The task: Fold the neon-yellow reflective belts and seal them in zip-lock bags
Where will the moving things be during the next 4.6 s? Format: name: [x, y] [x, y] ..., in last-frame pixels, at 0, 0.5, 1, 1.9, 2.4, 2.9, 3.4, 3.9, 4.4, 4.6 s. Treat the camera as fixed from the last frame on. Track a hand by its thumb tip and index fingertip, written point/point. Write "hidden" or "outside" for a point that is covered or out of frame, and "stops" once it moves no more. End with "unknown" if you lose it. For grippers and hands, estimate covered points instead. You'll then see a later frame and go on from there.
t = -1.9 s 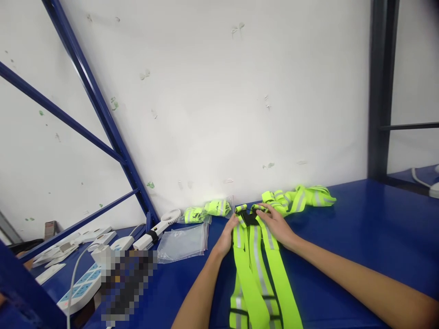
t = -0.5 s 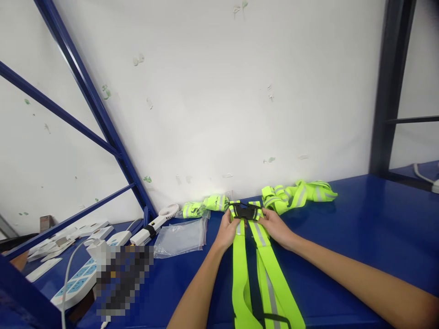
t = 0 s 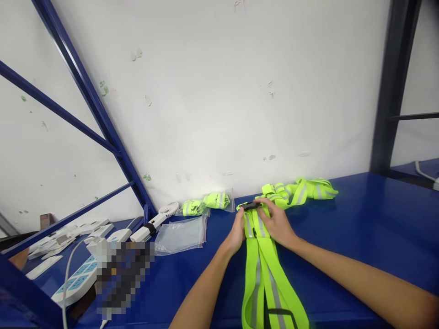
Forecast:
neon-yellow reflective belt: [262, 260] [262, 262] [259, 259] [264, 257] [267, 250] [257, 233] [255, 237] [253, 226] [255, 215] [253, 215]
left hand: [244, 207]/[258, 206] [244, 212]/[236, 202] [231, 209]/[234, 202] [252, 221]/[251, 211] [242, 221]/[241, 208] [246, 210]/[253, 207] [235, 204]/[254, 207] [247, 224]/[240, 205] [244, 221]/[250, 211] [244, 220]/[252, 214]
right hand: [258, 210]/[253, 200] [255, 210]/[255, 192] [249, 219]/[243, 210] [260, 216]/[252, 188] [253, 214]/[251, 199] [256, 218]/[251, 200] [261, 216]/[250, 207] [255, 222]/[247, 213] [259, 200]/[253, 204] [255, 205]/[251, 205]

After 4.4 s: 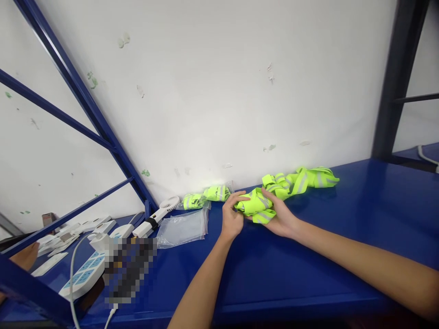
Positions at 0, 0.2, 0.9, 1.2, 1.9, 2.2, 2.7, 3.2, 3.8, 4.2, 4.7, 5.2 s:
neon-yellow reflective belt: [256, 206] [253, 206] [257, 200] [255, 202] [256, 211] [255, 213] [248, 215] [245, 210] [247, 207] [244, 212] [245, 211] [245, 204]
clear zip-lock bag: [182, 228] [182, 228] [182, 228] [182, 228] [181, 229] [182, 228] [191, 219] [210, 213] [212, 217] [209, 223] [213, 218] [223, 212]
left hand: [244, 212]/[250, 202] [244, 211]/[253, 205] [241, 214]/[254, 204] [211, 205]/[211, 200] [206, 216]/[202, 208] [203, 220]/[201, 209] [204, 214]/[207, 202] [230, 219]/[230, 201] [240, 223]/[237, 201] [246, 230]/[237, 204] [255, 227]/[239, 198] [259, 220]/[244, 193]
right hand: [260, 191]/[253, 195] [255, 196]/[251, 196] [255, 200]/[255, 193] [256, 206]/[255, 192] [259, 211]/[259, 198] [261, 217]/[259, 203] [252, 213]/[247, 196] [247, 208]/[249, 195] [250, 204]/[252, 193] [245, 213]/[248, 199] [246, 216]/[243, 195] [250, 206]/[255, 204]

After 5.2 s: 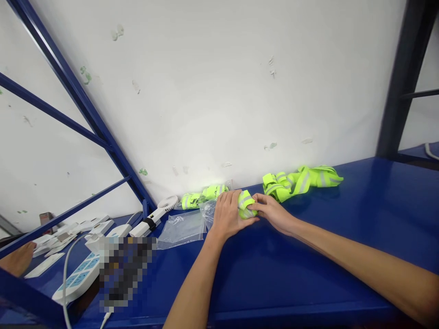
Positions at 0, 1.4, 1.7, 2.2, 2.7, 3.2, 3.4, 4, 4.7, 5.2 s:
neon-yellow reflective belt: [245, 205] [224, 229] [223, 228] [221, 226] [222, 225] [226, 226] stops
clear zip-lock bag: [221, 215] [231, 230] [231, 229] [229, 221] [231, 223] [234, 223] stops
left hand: [259, 221]/[244, 193] [250, 206]/[247, 211] [246, 203]/[245, 207] [229, 195]/[231, 200] [238, 196]/[240, 198] [241, 198]/[243, 201] [241, 198]/[243, 200] [241, 198]/[243, 201] [247, 200]/[248, 204] [247, 204]/[247, 208]
right hand: [249, 206]/[255, 205] [248, 221]/[256, 221] [251, 220]/[252, 223] [255, 203]/[264, 213] [247, 212]/[249, 218] [248, 215]/[251, 217] [248, 214]/[251, 218] [248, 214]/[252, 218] [249, 208]/[252, 213] [249, 210]/[252, 216]

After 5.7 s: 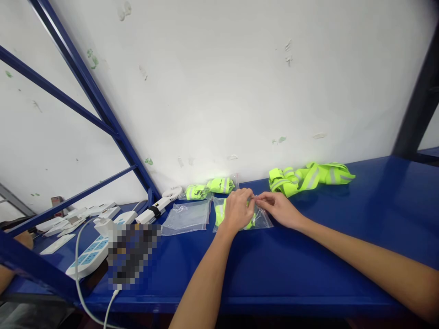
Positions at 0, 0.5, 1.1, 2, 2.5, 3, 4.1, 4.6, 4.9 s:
neon-yellow reflective belt: [233, 215] [230, 215] [228, 214] [228, 212] [230, 212] [232, 212] [246, 210] [244, 211] [238, 170]
clear zip-lock bag: [242, 214] [239, 213] [235, 211] [235, 209] [236, 209] [238, 209] [250, 209] [248, 209] [241, 166]
left hand: [254, 199]/[254, 200] [249, 192]/[248, 196] [244, 190]/[244, 192] [241, 188]/[241, 191] [243, 190]/[244, 192] [246, 191]/[247, 192] [251, 189]/[254, 192] [251, 192]/[253, 189] [243, 194]/[245, 184]
right hand: [255, 201]/[254, 205] [256, 205]/[259, 211] [257, 203]/[258, 206] [255, 205]/[258, 209] [255, 204]/[257, 208] [255, 202]/[256, 206] [261, 195]/[261, 203] [258, 197]/[257, 203] [255, 162]/[254, 157]

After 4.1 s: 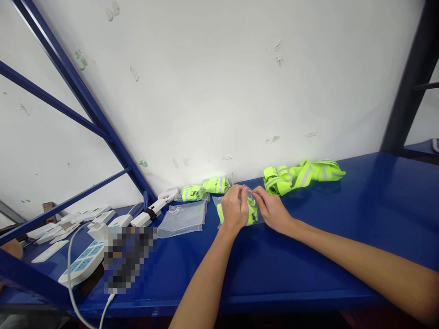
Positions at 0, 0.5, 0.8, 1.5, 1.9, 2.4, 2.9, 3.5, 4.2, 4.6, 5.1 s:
neon-yellow reflective belt: [237, 211] [234, 212] [229, 171] [232, 183] stops
clear zip-lock bag: [239, 210] [237, 210] [231, 167] [232, 181] stops
neon-yellow reflective belt: [287, 178] [287, 178] [287, 178] [278, 184] [276, 207] [266, 223] [257, 222] [266, 237] [262, 237] [260, 238] [250, 207]
left hand: [245, 189]/[248, 192] [245, 192]/[248, 189] [238, 194]/[239, 184] [256, 205]/[260, 199] [261, 214]/[259, 193] [245, 200]/[248, 193] [231, 187]/[237, 184] [246, 196]/[240, 189] [238, 197]/[235, 190] [234, 194]/[224, 185] [226, 175]/[207, 158]
right hand: [255, 195]/[255, 202] [252, 196]/[252, 203] [249, 162]/[248, 157] [274, 182]/[272, 183] [276, 193]/[265, 181] [284, 207]/[269, 180] [261, 177]/[261, 167] [264, 182]/[257, 187] [268, 190]/[263, 184] [267, 206]/[256, 181] [290, 217]/[278, 207]

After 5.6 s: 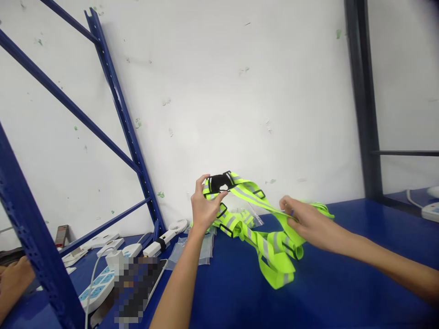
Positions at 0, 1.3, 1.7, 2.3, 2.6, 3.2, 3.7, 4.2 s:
neon-yellow reflective belt: [257, 228] [264, 269] [263, 269] [267, 267] [271, 258] [269, 258] [268, 254] [261, 250]
left hand: [224, 190]/[209, 175] [248, 228]/[242, 220] [243, 226]/[238, 222] [237, 220]/[254, 226] [252, 232]/[253, 222] [254, 234]/[252, 222] [248, 239]/[256, 232] [244, 235]/[242, 218]
right hand: [289, 218]/[281, 213] [253, 225]/[249, 223] [260, 231]/[247, 215] [254, 226]/[251, 220] [259, 217]/[259, 217] [264, 216]/[251, 223] [264, 216]/[251, 216] [256, 231]/[248, 219]

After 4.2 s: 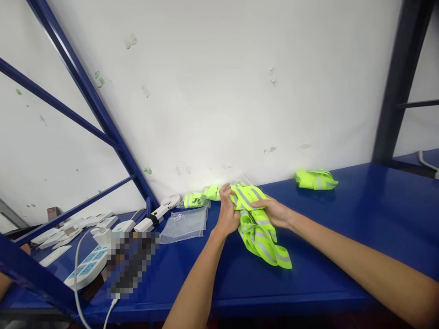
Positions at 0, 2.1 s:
neon-yellow reflective belt: [257, 224] [247, 206]
left hand: [238, 209]/[236, 192] [247, 211]/[241, 196]
right hand: [252, 205]/[243, 193] [253, 219]/[246, 216]

